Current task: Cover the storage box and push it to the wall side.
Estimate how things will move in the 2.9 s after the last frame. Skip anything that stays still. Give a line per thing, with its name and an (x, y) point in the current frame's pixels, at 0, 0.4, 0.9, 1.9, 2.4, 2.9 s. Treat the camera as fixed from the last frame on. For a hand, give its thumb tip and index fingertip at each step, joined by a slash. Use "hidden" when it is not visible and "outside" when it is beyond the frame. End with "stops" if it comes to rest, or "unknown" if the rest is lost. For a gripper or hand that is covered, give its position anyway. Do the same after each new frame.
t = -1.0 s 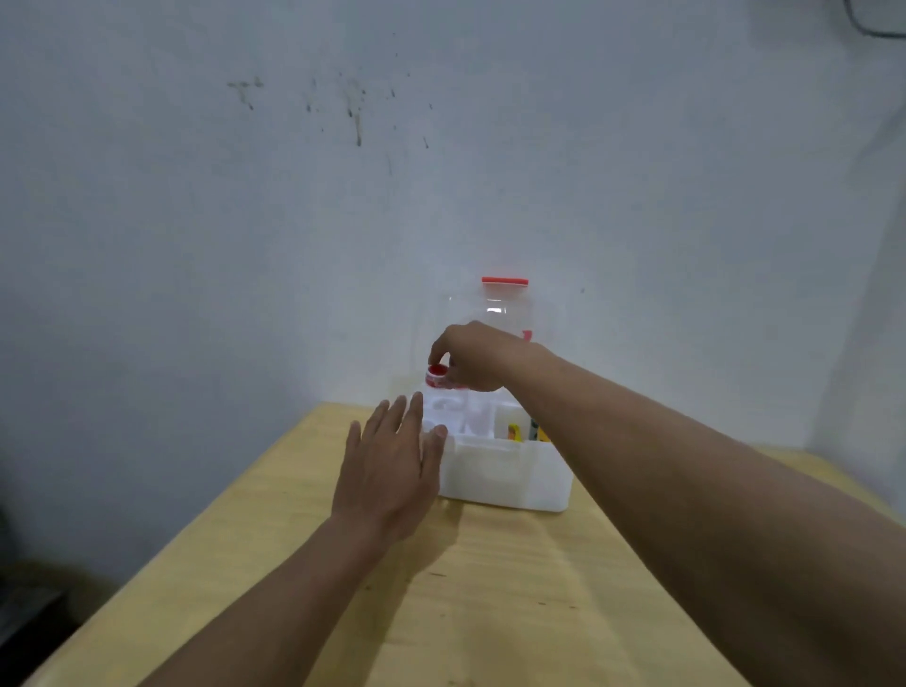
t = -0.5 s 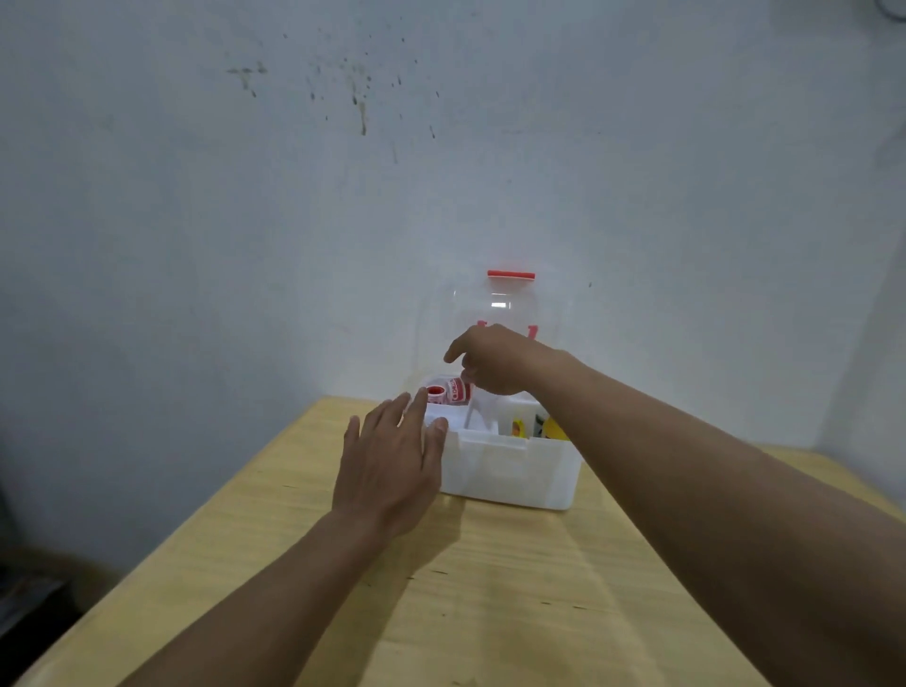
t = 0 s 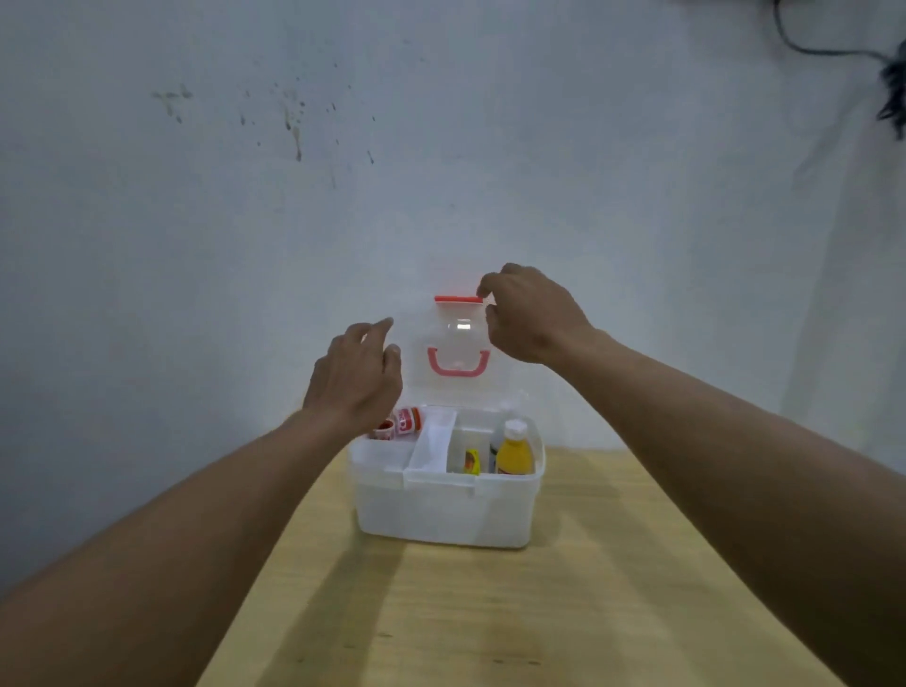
white first aid box with clear lid and red latch: (447, 479) (447, 475) (449, 480) (442, 485) (458, 480) (566, 469)
left hand: (393, 345)/(386, 318) (407, 325)/(400, 285) (384, 356)/(387, 375) (423, 505)/(384, 411) (428, 509)/(400, 414) (530, 493)/(498, 399)
right hand: (502, 305)/(488, 295) (519, 321)/(528, 310) (523, 378)/(530, 356) (472, 504)/(514, 408) (510, 505)/(535, 408) (614, 491)/(636, 402)

